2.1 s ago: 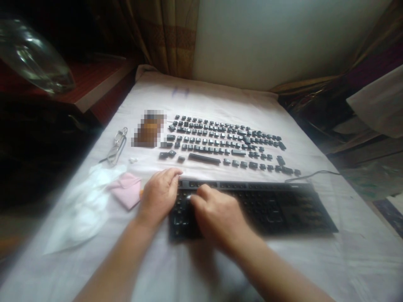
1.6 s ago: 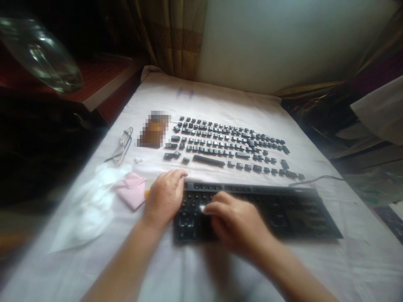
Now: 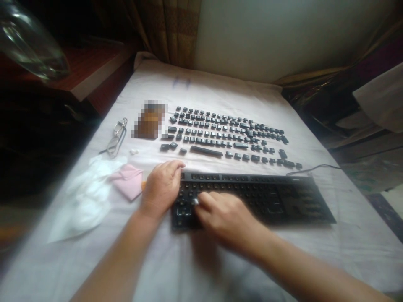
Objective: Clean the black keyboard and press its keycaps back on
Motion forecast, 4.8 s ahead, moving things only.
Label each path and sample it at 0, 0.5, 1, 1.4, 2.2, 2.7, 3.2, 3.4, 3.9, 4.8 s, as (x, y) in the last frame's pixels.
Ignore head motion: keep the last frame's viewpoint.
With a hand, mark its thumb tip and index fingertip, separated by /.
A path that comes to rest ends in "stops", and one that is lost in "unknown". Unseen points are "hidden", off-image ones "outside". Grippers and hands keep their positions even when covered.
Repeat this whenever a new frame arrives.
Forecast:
white cleaning wipe: (196, 201) (199, 196) (197, 199) (206, 205) (226, 197) (229, 205) (206, 207) (209, 207) (209, 214) (245, 212)
right hand: (203, 207)/(204, 218) (216, 201)/(203, 198) (201, 205)/(203, 213) (215, 207)/(211, 210) (240, 200)/(228, 200) (242, 206)/(232, 209) (216, 212)/(211, 216) (218, 213)/(212, 217) (221, 218)/(213, 221) (264, 215)/(248, 212)

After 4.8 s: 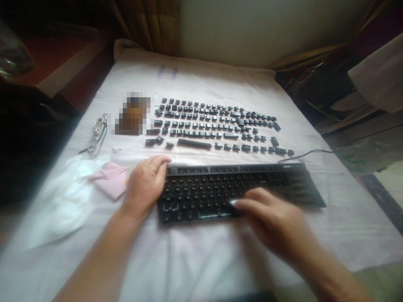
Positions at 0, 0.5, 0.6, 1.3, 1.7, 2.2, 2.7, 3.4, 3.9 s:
white cleaning wipe: (233, 203) (222, 207) (226, 207) (246, 195) (253, 195) (247, 196) (240, 196) (241, 207) hidden
right hand: (251, 206)/(236, 203) (236, 208)/(225, 209) (241, 207)/(230, 209) (263, 197)/(248, 196) (269, 198)/(255, 196) (263, 203)/(248, 198) (257, 204)/(243, 197) (252, 213)/(242, 213) (270, 236)/(255, 242)

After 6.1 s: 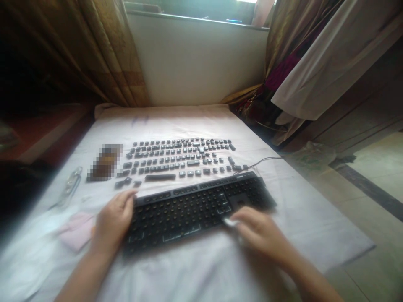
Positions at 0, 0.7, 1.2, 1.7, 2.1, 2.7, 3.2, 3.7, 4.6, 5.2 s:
white cleaning wipe: (230, 222) (253, 162) (259, 167) (213, 187) (196, 199) (217, 193) (219, 195) (240, 184) (225, 199) (227, 206)
right hand: (240, 222)/(230, 224) (255, 160)/(253, 161) (260, 166)/(257, 165) (222, 187)/(214, 184) (205, 198)/(201, 203) (225, 195)/(218, 193) (228, 195)/(222, 197) (246, 186)/(239, 185) (233, 205)/(225, 203) (237, 208)/(228, 207)

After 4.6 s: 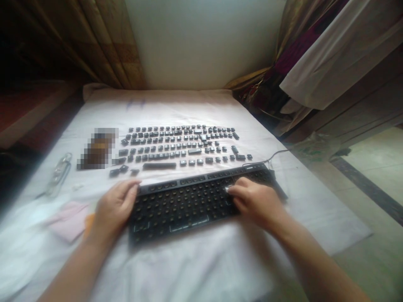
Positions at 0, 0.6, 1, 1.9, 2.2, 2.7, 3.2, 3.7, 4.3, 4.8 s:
white cleaning wipe: (228, 189) (230, 196) (225, 199) (219, 208) (215, 211) (226, 215) (238, 218) (239, 185) (237, 186) (234, 189)
right hand: (236, 195)/(227, 193) (242, 198)/(231, 197) (235, 202)/(225, 202) (229, 215)/(220, 216) (227, 215)/(216, 215) (217, 217)/(216, 222) (248, 218)/(238, 223) (246, 187)/(241, 187) (245, 189)/(238, 187) (240, 193)/(232, 189)

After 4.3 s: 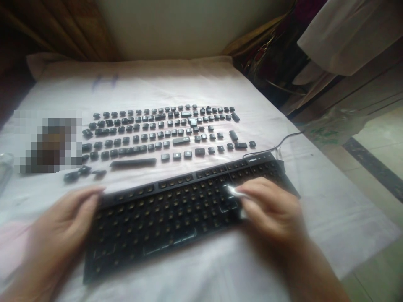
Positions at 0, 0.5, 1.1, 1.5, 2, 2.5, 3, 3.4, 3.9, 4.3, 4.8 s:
white cleaning wipe: (234, 191) (229, 195) (199, 229) (203, 229) (209, 228) (210, 230) (215, 219) (216, 217) (224, 220) (218, 220) (234, 217)
right hand: (245, 195)/(235, 194) (237, 200)/(227, 196) (210, 234)/(205, 241) (207, 235)/(207, 247) (219, 233)/(210, 238) (221, 233)/(215, 236) (224, 220)/(220, 222) (228, 220)/(223, 221) (236, 222)/(234, 226) (232, 226)/(224, 228) (247, 222)/(237, 222)

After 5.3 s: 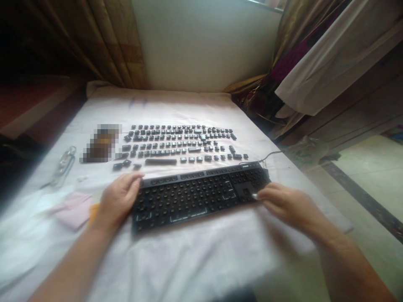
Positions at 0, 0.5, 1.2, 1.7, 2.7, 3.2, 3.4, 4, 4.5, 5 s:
black keyboard: (205, 195) (205, 198) (204, 195) (204, 197) (206, 201) (206, 200) (207, 206) stops
white cleaning wipe: (255, 196) (242, 206) (262, 154) (262, 147) (256, 148) (184, 187) (166, 199) (110, 210) (52, 226) (48, 225)
left hand: (138, 180)/(143, 176) (138, 180)/(143, 177) (138, 179)/(141, 177) (137, 179)/(138, 177) (134, 182)/(137, 187) (148, 194)/(152, 184) (156, 205)/(161, 186) (87, 203)/(100, 204) (35, 224)/(43, 204) (63, 226)/(46, 204)
right hand: (262, 199)/(254, 200) (252, 206)/(244, 210) (264, 154)/(261, 154) (265, 156)/(261, 157) (259, 147)/(258, 145) (200, 189)/(194, 194) (184, 199)/(176, 203) (166, 202)/(164, 197) (190, 197)/(185, 197) (196, 195)/(193, 191)

